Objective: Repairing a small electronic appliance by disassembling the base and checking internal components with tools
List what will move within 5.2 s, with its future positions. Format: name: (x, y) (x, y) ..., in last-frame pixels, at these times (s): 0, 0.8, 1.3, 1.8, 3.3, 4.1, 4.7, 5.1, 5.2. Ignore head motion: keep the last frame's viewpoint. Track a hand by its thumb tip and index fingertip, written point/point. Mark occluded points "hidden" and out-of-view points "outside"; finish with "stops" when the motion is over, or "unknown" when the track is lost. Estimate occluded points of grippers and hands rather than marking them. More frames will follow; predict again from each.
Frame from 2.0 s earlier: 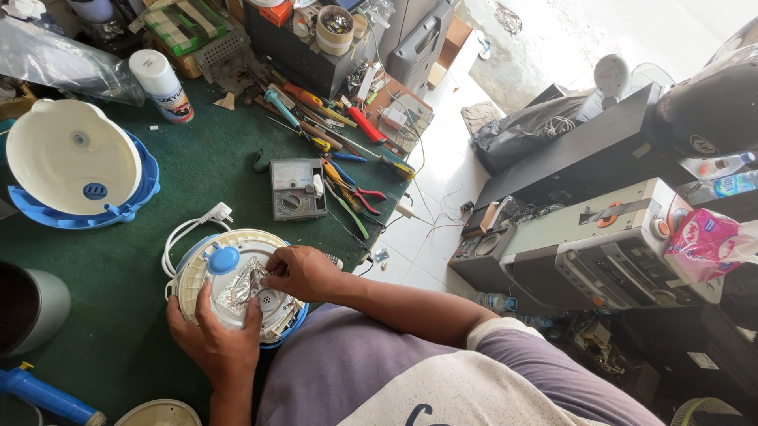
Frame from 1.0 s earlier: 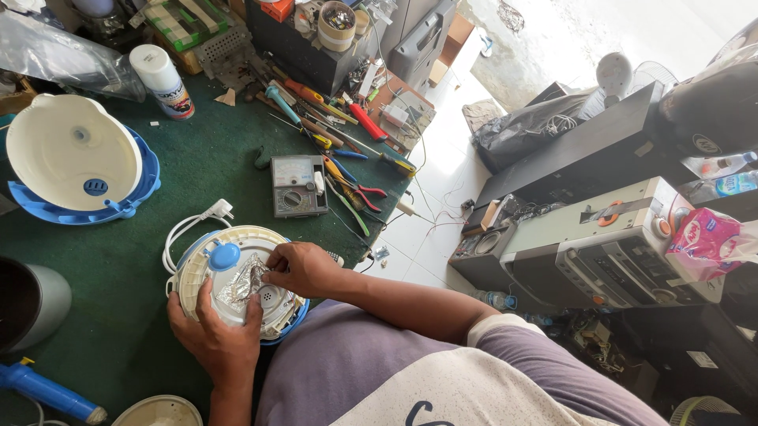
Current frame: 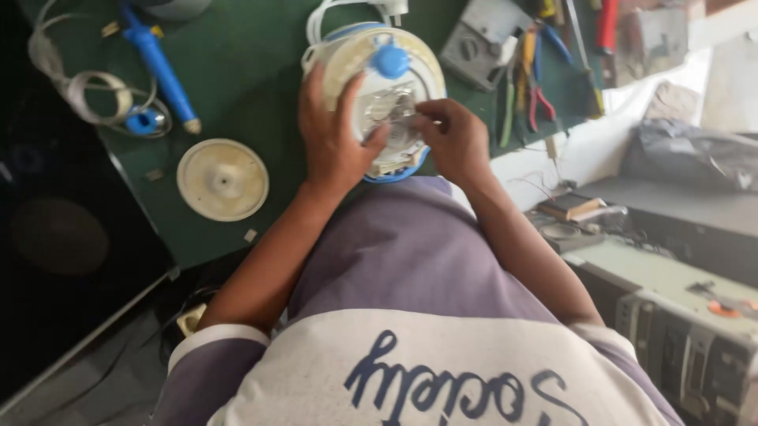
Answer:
red-handled stubby screwdriver: (450, 142) (450, 142) (445, 132) (478, 148) (429, 147) stops
left hand: (388, 121)/(358, 76) (373, 118)/(363, 77) (362, 124)/(361, 79) (353, 127)/(362, 78) (384, 132)/(361, 80) stops
right hand: (419, 121)/(418, 110) (533, 117)/(533, 113) (432, 145)/(449, 120) (471, 175)/(481, 159) (435, 164)/(429, 149) stops

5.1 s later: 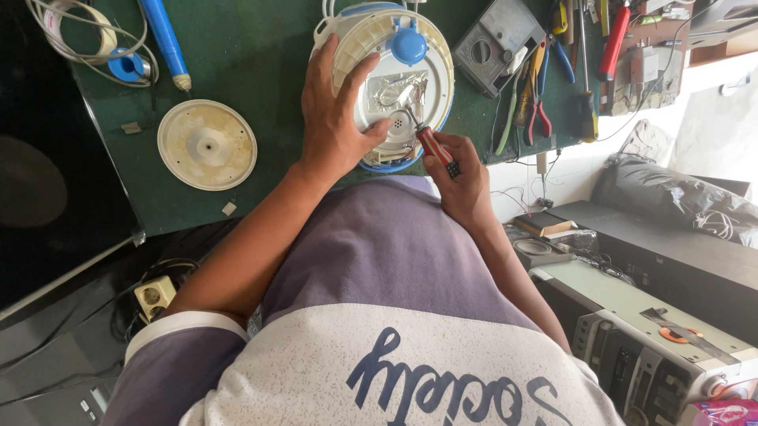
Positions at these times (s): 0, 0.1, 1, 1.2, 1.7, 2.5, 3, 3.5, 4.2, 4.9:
red-handled stubby screwdriver: (431, 143) (431, 145) (433, 145) (432, 145) (430, 148) (405, 146) (403, 142) (402, 146) (397, 140) (403, 144)
left hand: (389, 121)/(373, 59) (388, 119)/(374, 60) (389, 122)/(371, 59) (391, 120)/(372, 59) (390, 119)/(372, 59) (380, 137)/(372, 59) (383, 135)/(371, 59) (383, 145)/(371, 59) stops
right hand: (430, 160)/(434, 139) (430, 161)/(436, 143) (431, 161)/(436, 142) (427, 159)/(433, 139) (427, 163)/(434, 144) (408, 159)/(409, 142) (405, 155)/(408, 136) (405, 158)/(405, 143) (399, 155)/(403, 135) (404, 155)/(409, 139)

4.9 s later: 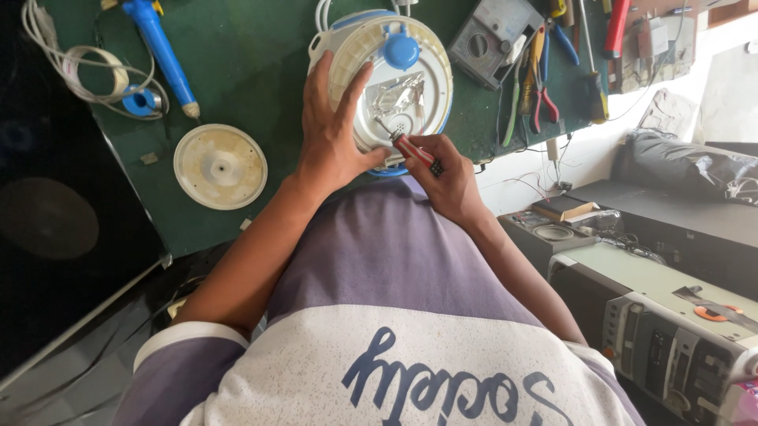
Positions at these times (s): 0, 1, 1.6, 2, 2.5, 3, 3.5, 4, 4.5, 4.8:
red-handled stubby screwdriver: (407, 148) (472, 105) (477, 114) stops
red utility knife: (617, 24) (617, 24) (623, 6) outside (538, 81) (437, 114) (449, 110) (474, 82) (473, 72) (479, 96)
left hand: (388, 149)/(367, 69) (390, 150)/(391, 87) (393, 148)/(385, 93) (389, 147)/(392, 88) (420, 131)/(414, 84) (388, 142)/(391, 90) (390, 138)/(387, 91) (390, 131)/(387, 94) (393, 131)/(385, 99) (410, 115)/(400, 95)
right hand: (408, 159)/(413, 142) (451, 142)/(468, 113) (614, 40)/(622, 30) (625, 11)/(634, 4) (538, 81)/(534, 77) (433, 133)/(430, 104) (436, 138)/(431, 95) (468, 93)/(464, 70) (473, 80)/(464, 60) (474, 103)/(470, 81)

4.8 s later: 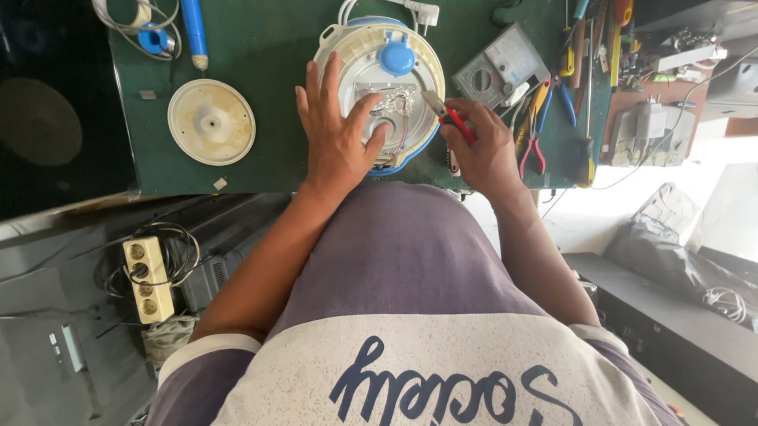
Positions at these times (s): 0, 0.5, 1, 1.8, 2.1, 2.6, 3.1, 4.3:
red utility knife: (455, 122) (456, 122) (463, 136) (459, 136) (462, 124) (459, 120) (450, 129) (446, 129)
left hand: (386, 120)/(379, 98) (419, 107)/(390, 90) (421, 116)/(393, 94) (416, 116)/(398, 100) (411, 108)/(397, 99) (411, 109)/(402, 91) (412, 110)/(406, 89) (412, 109)/(407, 81)
right hand: (447, 126)/(449, 105) (433, 131)/(434, 114) (426, 136)/(428, 117) (436, 144)/(436, 116) (440, 132)/(443, 108) (438, 132)/(439, 106) (432, 135)/(428, 108) (430, 128)/(431, 107)

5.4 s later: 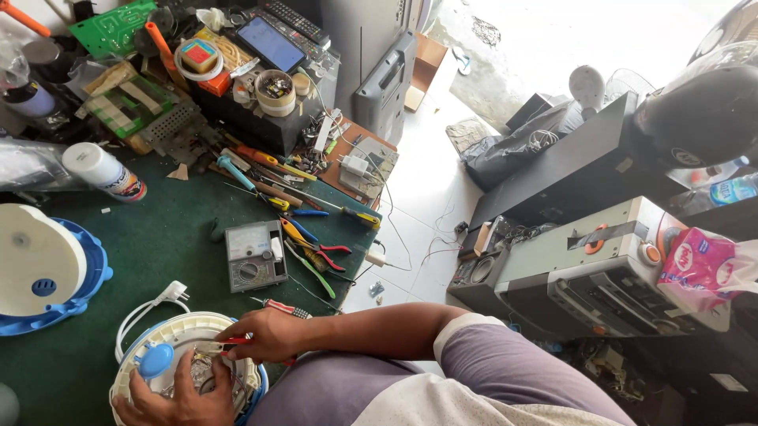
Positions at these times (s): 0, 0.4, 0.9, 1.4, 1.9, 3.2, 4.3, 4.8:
red utility knife: (235, 342) (233, 344) (224, 345) (232, 344) (232, 341) (235, 347) (248, 332) (255, 318)
left hand: (214, 364)/(190, 362) (214, 364)/(189, 364) (211, 357)/(191, 358) (213, 358)/(190, 360) (215, 357)/(190, 360) (217, 360)/(188, 352) (187, 340)/(180, 356) (175, 350)/(180, 346)
right hand: (230, 357)/(217, 338) (228, 359)/(216, 343) (232, 353)/(208, 339) (230, 356)/(213, 342) (230, 356)/(214, 341) (233, 360)/(211, 344) (242, 352)/(227, 334) (248, 332)/(237, 317)

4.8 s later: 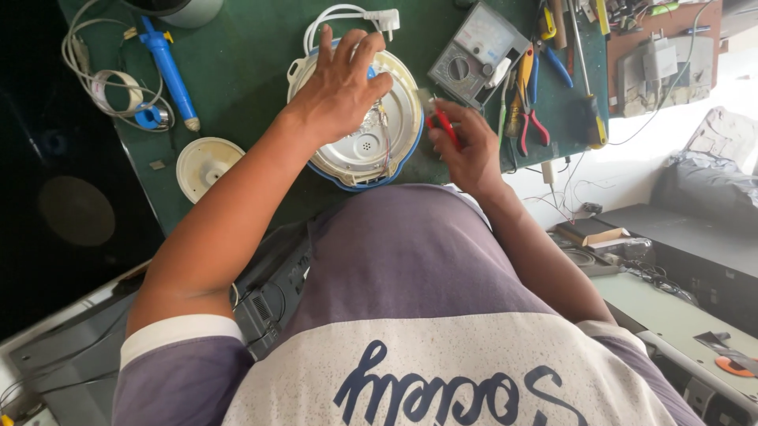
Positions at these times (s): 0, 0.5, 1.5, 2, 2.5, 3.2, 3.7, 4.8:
red utility knife: (444, 123) (438, 130) (407, 166) stops
left hand: (367, 83)/(374, 84) (352, 86)/(369, 88) (376, 155)/(341, 93) (380, 152)/(327, 89) stops
right hand: (434, 131)/(438, 108) (427, 134)/(433, 112) (375, 104)/(378, 100) (371, 105)/(372, 108) (376, 109)/(375, 107) (371, 103)/(370, 104) (368, 113)/(365, 113) (361, 111)/(358, 108)

